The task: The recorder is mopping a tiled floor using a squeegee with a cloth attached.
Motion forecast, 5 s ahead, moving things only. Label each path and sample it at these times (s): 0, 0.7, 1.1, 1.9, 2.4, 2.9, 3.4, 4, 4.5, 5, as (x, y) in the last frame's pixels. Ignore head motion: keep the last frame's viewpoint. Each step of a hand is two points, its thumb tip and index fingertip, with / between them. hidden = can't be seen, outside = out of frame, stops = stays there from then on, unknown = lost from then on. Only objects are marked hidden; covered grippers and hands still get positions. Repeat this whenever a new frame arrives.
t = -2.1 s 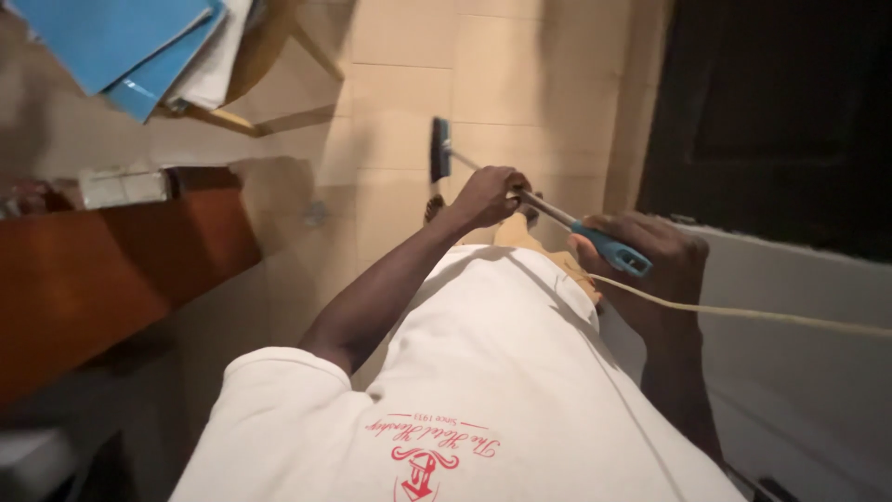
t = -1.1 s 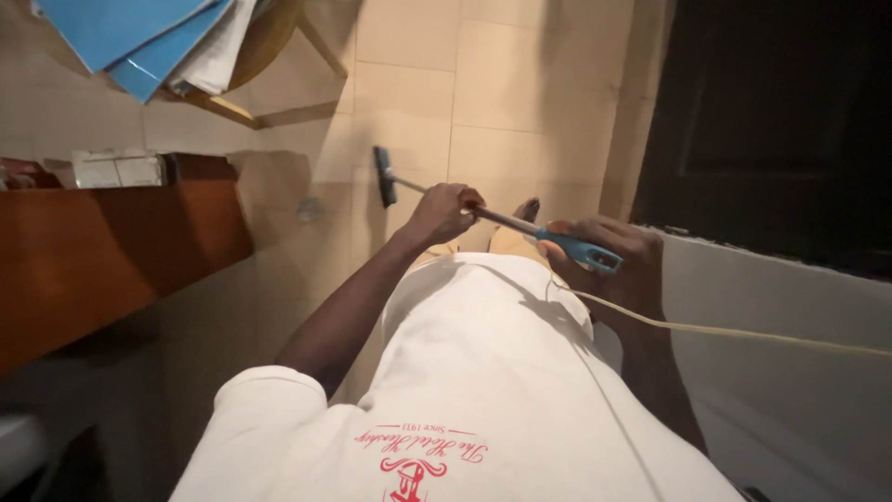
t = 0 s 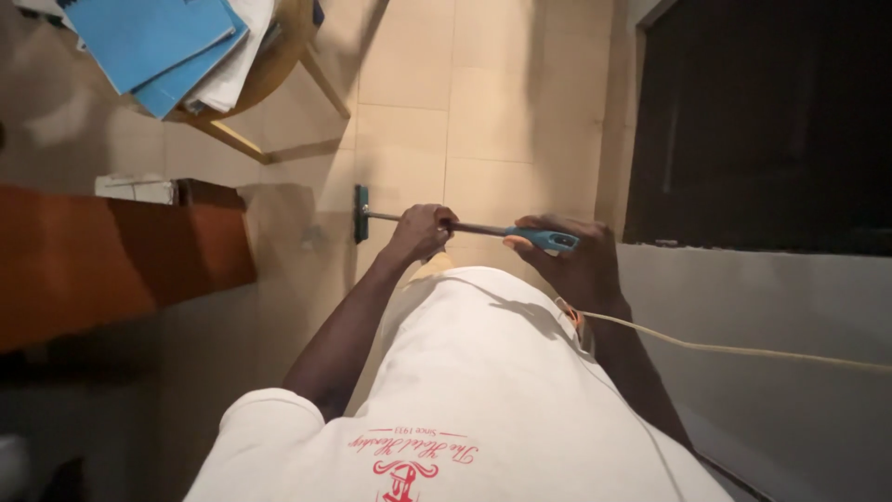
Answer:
floor brush with metal pole and blue grip: (463, 227) (494, 236) (457, 256) (470, 250) (453, 259) (508, 273) (552, 271) (580, 297) (589, 273) (558, 267)
left hand: (449, 229)/(455, 224) (476, 245)/(482, 236) (441, 258)/(445, 253) (459, 255)/(465, 244) (449, 260)/(456, 252) (491, 273)/(497, 263) (530, 275)/(536, 267) (558, 303)/(560, 294) (570, 276)/(577, 265) (536, 280)/(540, 270)
right hand: (507, 243)/(520, 224) (529, 246)/(541, 231) (489, 262)/(495, 247) (510, 278)/(522, 261) (474, 281)/(483, 266) (559, 302)/(571, 282) (586, 291)/(599, 275) (616, 293)/(620, 300) (612, 295)/(625, 288) (589, 266)/(602, 261)

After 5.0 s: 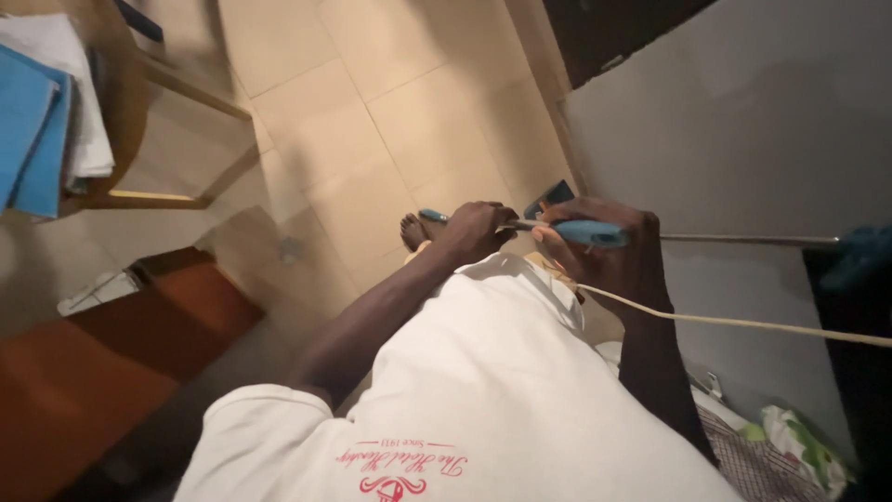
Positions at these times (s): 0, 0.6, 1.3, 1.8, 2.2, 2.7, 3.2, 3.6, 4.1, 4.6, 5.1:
floor brush with metal pole and blue grip: (521, 224) (528, 168) (572, 169) (590, 168) (611, 211) (624, 186) (650, 198) (659, 178) (647, 171) (552, 201) (487, 214)
left hand: (514, 236)/(515, 224) (517, 170)/(530, 154) (565, 174)/(572, 168) (566, 165)/(573, 161) (585, 210)/(592, 206) (596, 171)/(600, 177) (617, 198)/(625, 194) (624, 169)/(631, 170) (618, 159)/(622, 156) (527, 203)/(526, 190) (484, 207)/(480, 192)
right hand: (534, 228)/(548, 215) (539, 201)/(556, 187) (601, 162)/(613, 161) (634, 188)/(645, 182) (655, 214)/(662, 217) (677, 218)/(696, 216) (703, 214)/(715, 214) (714, 196)/(717, 200) (701, 204)/(713, 195) (611, 212)/(616, 203) (516, 240)/(517, 228)

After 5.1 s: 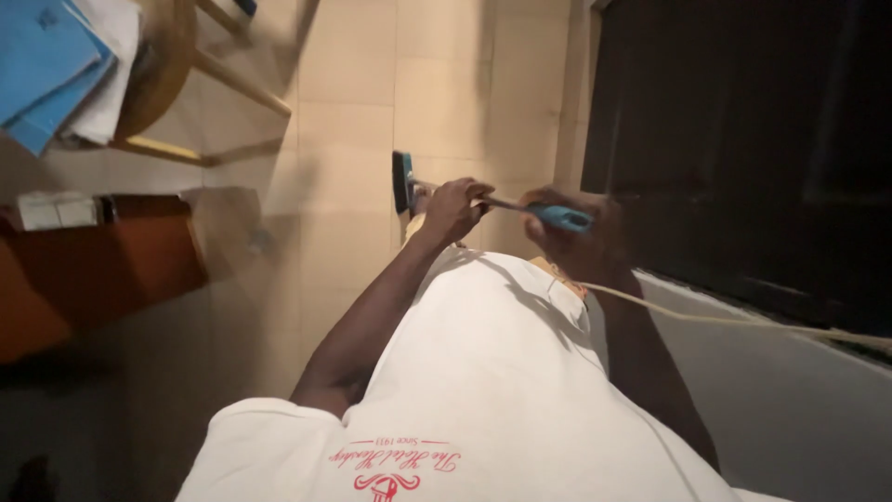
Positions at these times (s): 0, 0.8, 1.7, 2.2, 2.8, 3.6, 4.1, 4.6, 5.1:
floor brush with metal pole and blue grip: (495, 202) (445, 215) (379, 195) (364, 188) (370, 193) (371, 164) (408, 169) (389, 150) (417, 154)
left hand: (490, 205)/(490, 191) (452, 221)/(464, 205) (400, 200)/(408, 189) (384, 196)/(388, 183) (387, 196)/(390, 185) (385, 172)/(388, 159) (425, 173)/(433, 160) (400, 158)/(404, 146) (435, 161)/(442, 151)
right hand: (522, 217)/(525, 206) (430, 230)/(434, 211) (350, 225)/(362, 202) (346, 207)/(359, 189) (353, 215)/(366, 199) (359, 177)/(365, 160) (383, 195)/(391, 176) (379, 163)/(391, 149) (400, 176)/(413, 156)

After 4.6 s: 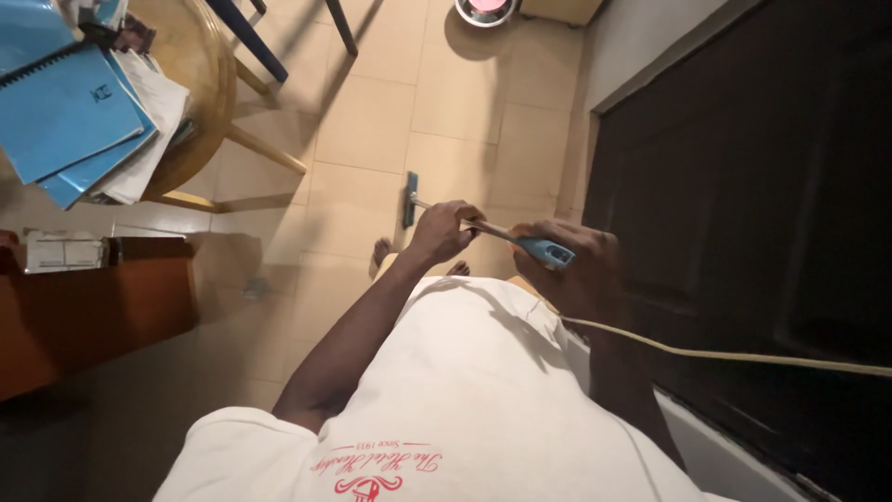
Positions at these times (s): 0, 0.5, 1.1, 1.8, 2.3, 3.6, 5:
floor brush with metal pole and blue grip: (488, 227) (515, 234) (443, 207) (522, 207) (487, 210) (512, 205) (527, 218)
left hand: (478, 230)/(481, 220) (511, 238)/(518, 229) (442, 207)/(447, 198) (511, 206)/(520, 198) (474, 212)/(487, 199) (499, 202)/(506, 188) (498, 200)/(511, 190)
right hand: (511, 246)/(519, 234) (533, 260)/(542, 244) (454, 244)/(463, 230) (535, 243)/(545, 228) (501, 247)/(513, 229) (524, 254)/(547, 229) (564, 296)/(584, 277)

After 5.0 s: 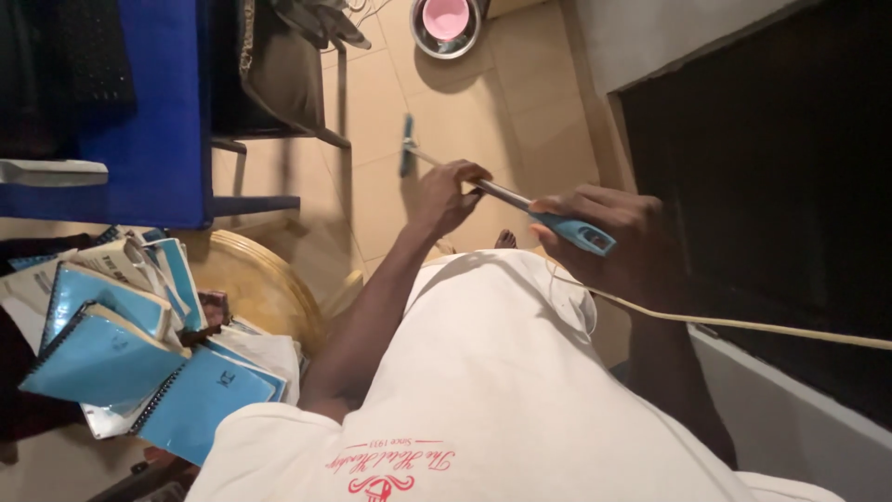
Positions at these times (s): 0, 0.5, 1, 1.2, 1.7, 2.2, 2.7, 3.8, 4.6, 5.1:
floor brush with metal pole and blue grip: (496, 191) (566, 186) (617, 166) (627, 147) (688, 174) (710, 126) (712, 142) (712, 241) (614, 255) (544, 227)
left hand: (480, 196)/(488, 182) (546, 184)/(554, 172) (579, 171)/(591, 155) (591, 155)/(598, 135) (657, 184)/(664, 166) (668, 133)/(687, 119) (677, 134)/(694, 131) (659, 232)/(672, 225) (592, 257)/(594, 242) (523, 229)/(524, 219)
right hand: (532, 228)/(543, 205) (606, 239)/(617, 210) (682, 207)/(696, 188) (695, 181)/(712, 160) (750, 211)/(763, 196) (770, 166)/(793, 149) (746, 191)/(764, 175) (794, 305)/(832, 285) (676, 310)/(681, 285) (615, 243)/(600, 223)

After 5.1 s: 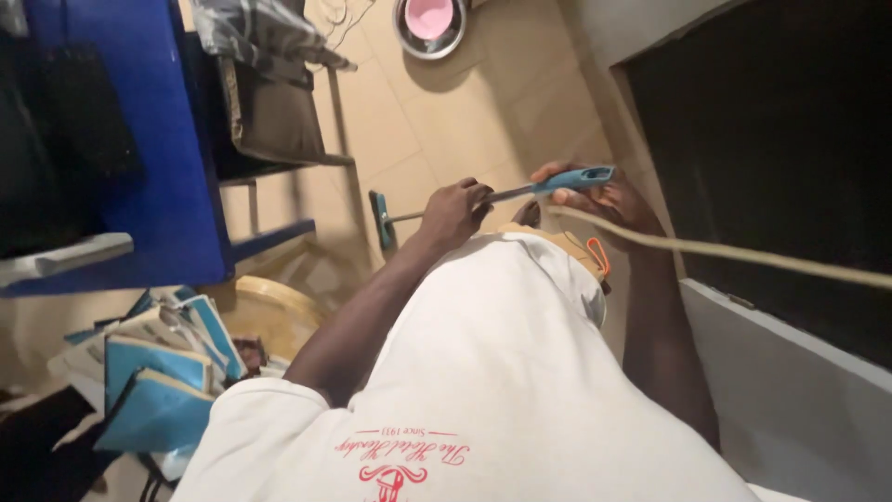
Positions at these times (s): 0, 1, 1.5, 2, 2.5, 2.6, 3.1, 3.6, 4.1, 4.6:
floor brush with metal pole and blue grip: (500, 195) (583, 174) (650, 174) (598, 193) (607, 186) (591, 188) (449, 213) (539, 190) (533, 197) (502, 193)
left hand: (490, 204)/(490, 194) (561, 189)/(566, 175) (630, 186)/(633, 174) (578, 202)/(586, 188) (595, 196)/(593, 188) (582, 199)/(581, 192) (452, 222)/(454, 212) (536, 199)/(539, 187) (523, 209)/(529, 195) (500, 205)/(501, 194)
right hand: (556, 196)/(544, 180) (645, 176)/(649, 168) (694, 185)/(710, 175) (649, 204)/(663, 188) (636, 190)/(652, 185) (621, 189)/(642, 180) (464, 216)/(474, 196) (558, 200)/(574, 186) (573, 194)/(583, 180) (524, 196)/(540, 178)

